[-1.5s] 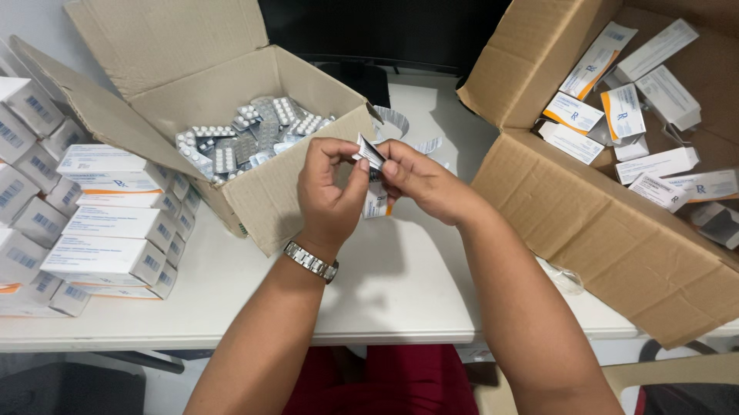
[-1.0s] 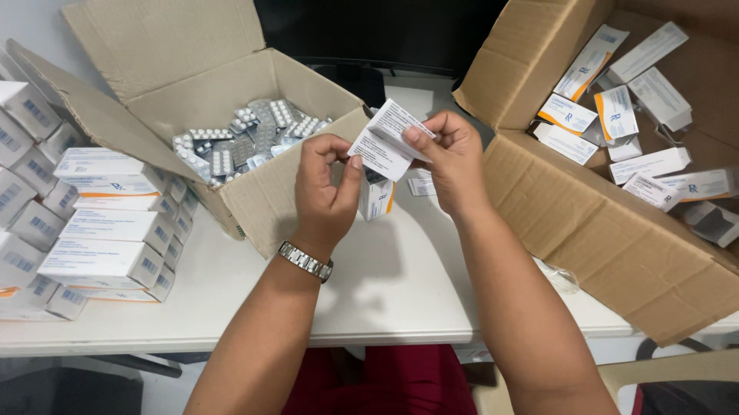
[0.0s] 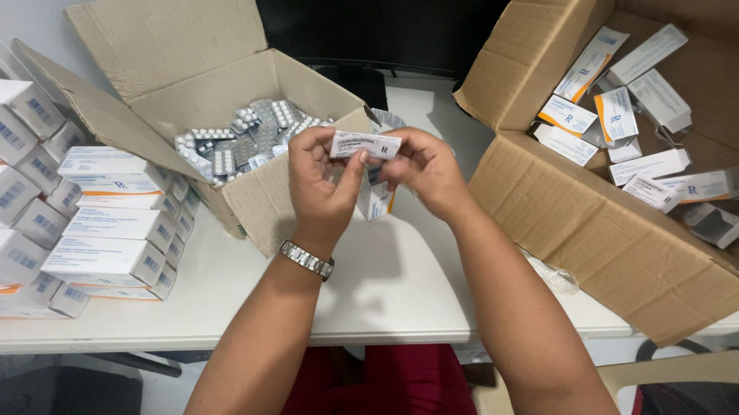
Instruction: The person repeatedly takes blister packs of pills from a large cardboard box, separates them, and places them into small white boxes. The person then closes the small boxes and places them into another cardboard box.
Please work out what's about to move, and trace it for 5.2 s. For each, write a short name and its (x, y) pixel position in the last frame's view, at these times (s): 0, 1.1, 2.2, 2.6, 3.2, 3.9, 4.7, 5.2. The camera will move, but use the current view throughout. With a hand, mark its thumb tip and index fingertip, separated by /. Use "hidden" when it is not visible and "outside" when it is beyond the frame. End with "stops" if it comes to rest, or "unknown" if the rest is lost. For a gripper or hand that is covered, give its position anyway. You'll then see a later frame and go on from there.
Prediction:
folded paper leaflet: (365, 145) (384, 150) (399, 142) (400, 149) (402, 147) (390, 155) (455, 144) (425, 204)
white and orange medicine box: (378, 196) (387, 186) (394, 169) (397, 180) (385, 161) (379, 168) (371, 159) (381, 160)
left hand: (364, 156)/(334, 128) (384, 209)/(355, 122) (392, 193)/(367, 117) (396, 207)/(377, 131) (380, 178)/(376, 144) (381, 180)/(377, 151) (374, 172)/(360, 143) (378, 179)/(373, 140)
right hand: (393, 158)/(383, 150) (402, 163)/(386, 157) (408, 148)/(401, 132) (406, 151)/(408, 143) (409, 152)/(405, 138) (402, 154)/(403, 149) (454, 137)/(462, 113) (424, 142)/(426, 135)

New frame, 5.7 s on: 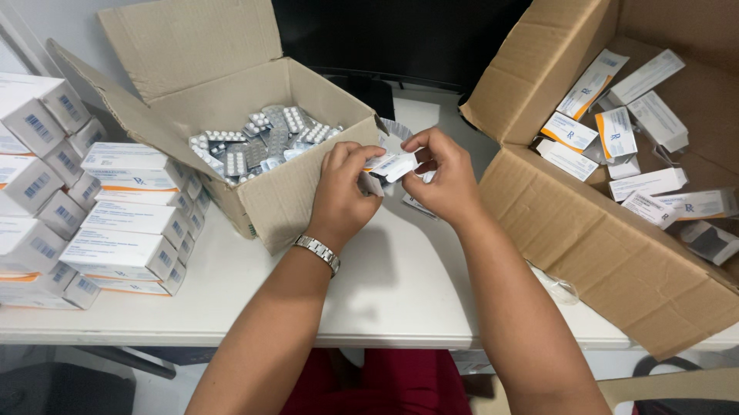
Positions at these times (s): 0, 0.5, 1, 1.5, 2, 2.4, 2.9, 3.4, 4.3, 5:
white and orange medicine box: (389, 169) (395, 190) (400, 189) (396, 181) (375, 170) (386, 180) (391, 185) (392, 188) (375, 200) (378, 207)
left hand: (375, 189)/(382, 153) (368, 201)/(390, 173) (376, 205)/(393, 176) (379, 196)/(391, 168) (363, 189)/(368, 155) (368, 199)/(381, 167) (372, 203)/(385, 173) (378, 205)/(388, 176) (379, 211)/(362, 183) (375, 212)/(359, 177)
right hand: (407, 172)/(411, 149) (391, 188)/(398, 172) (396, 190)/(403, 158) (389, 180)/(407, 142) (400, 172)/(409, 129) (389, 179)/(398, 136) (390, 187)/(390, 139) (385, 188)/(398, 144) (390, 191)/(387, 183) (383, 193)/(382, 185)

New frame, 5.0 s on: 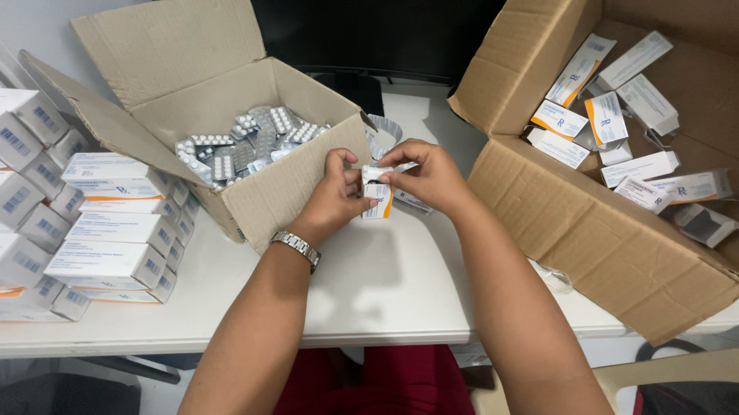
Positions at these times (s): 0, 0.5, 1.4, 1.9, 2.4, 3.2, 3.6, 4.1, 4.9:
folded paper leaflet: (411, 202) (411, 202) (411, 202) (411, 202) (411, 202) (411, 202) (394, 186) (397, 177) (417, 178)
white and orange medicine box: (378, 194) (378, 187) (380, 177) (383, 174) (343, 169) (14, 148) stops
folded paper leaflet: hidden hidden hidden hidden hidden (419, 158) hidden hidden (449, 159)
left hand: (375, 200)/(357, 163) (379, 198)/(373, 161) (375, 182)/(367, 156) (380, 176)/(373, 156) (333, 203)/(326, 150) (71, 180)/(44, 161) (340, 201)/(335, 206) (366, 188)/(369, 182) (407, 229)/(405, 226)
right hand: (383, 178)/(382, 170) (385, 180)/(383, 173) (385, 175)/(377, 165) (388, 171)/(384, 165) (394, 125)/(391, 116) (416, 174)/(416, 153) (396, 200)/(400, 174) (397, 183)/(398, 144) (654, 113)/(699, 57)

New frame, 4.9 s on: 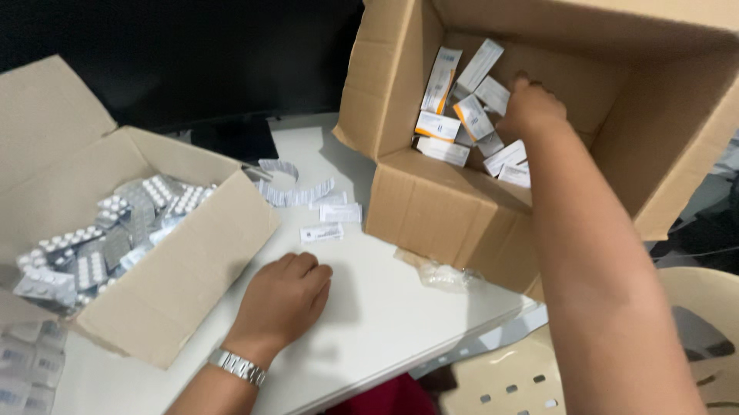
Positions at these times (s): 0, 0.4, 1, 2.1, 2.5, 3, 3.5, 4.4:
white and orange medicine box: (494, 96) (491, 104) (285, 213) (258, 242) (256, 232) (260, 242) (257, 245) (250, 234)
left hand: (324, 283)/(322, 280) (326, 283)/(325, 280) (308, 265)/(259, 223) (277, 256)/(241, 235) (264, 262)/(242, 208) (268, 247)/(251, 223) (236, 231)/(247, 220) (268, 258)/(212, 205)
right hand: (497, 126)/(514, 79) (498, 130)/(510, 112) (337, 233)/(328, 232) (271, 253)/(260, 210) (284, 248)/(255, 201) (274, 245)/(260, 216) (272, 239)/(258, 203) (268, 247)/(249, 201)

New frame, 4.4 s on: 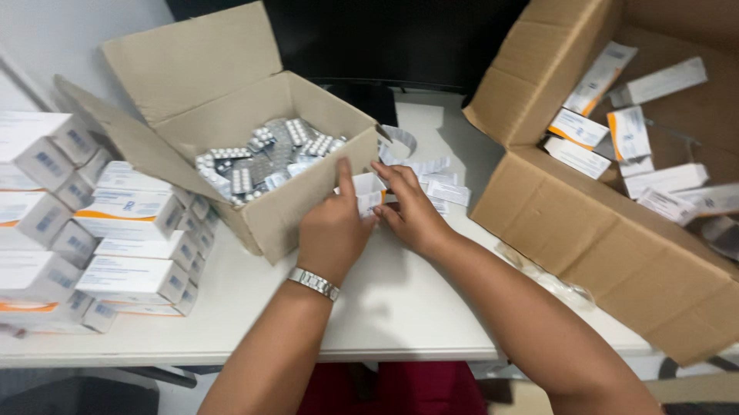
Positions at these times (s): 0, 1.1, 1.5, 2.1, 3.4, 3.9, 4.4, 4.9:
white and orange medicine box: (369, 194) (373, 219) stops
bunch of pill blister packs: hidden hidden hidden (311, 163) (310, 165) (302, 160) (297, 81) (359, 120)
left hand: (376, 219)/(346, 161) (426, 275)/(429, 270) (396, 254)/(400, 239) (192, 284)/(167, 266) (137, 288)/(81, 260) (129, 285)/(59, 253) outside (345, 126)/(351, 105)
right hand: (378, 210)/(374, 165) (338, 152)/(295, 147) (330, 167)/(300, 159) (336, 170)/(307, 163) (341, 171)/(305, 159) (327, 169)/(301, 154) (300, 105)/(302, 81) (357, 138)/(360, 105)

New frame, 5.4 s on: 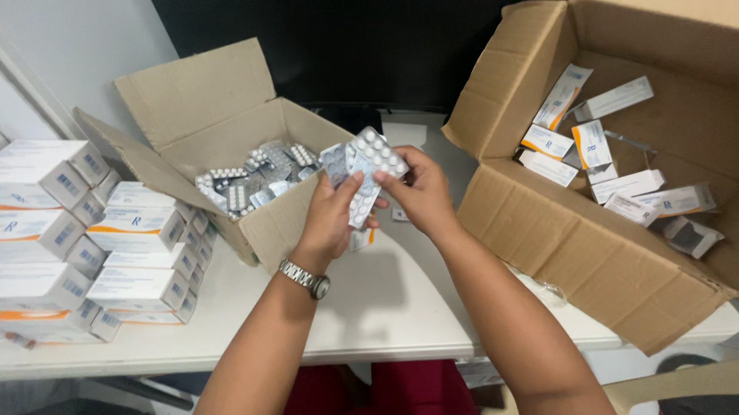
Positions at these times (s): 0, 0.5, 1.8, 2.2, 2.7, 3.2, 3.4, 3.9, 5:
bunch of pill blister packs: (361, 168) (343, 176) (354, 183) (349, 195) (345, 195) (346, 193) (347, 192) (362, 189) (370, 188)
left hand: (357, 171)/(362, 157) (345, 185)/(339, 165) (348, 188)/(348, 163) (333, 185)/(339, 161) (328, 189)/(339, 168) (353, 193)/(333, 178) (353, 193)/(334, 177) (351, 200)/(340, 177) (347, 190)/(356, 175)
right hand: (377, 174)/(384, 152) (414, 169)/(403, 144) (415, 165)/(398, 155) (412, 165)/(401, 142) (408, 168)/(392, 142) (357, 214)/(357, 172) (359, 214)/(360, 168) (372, 201)/(373, 163) (376, 199)/(382, 168)

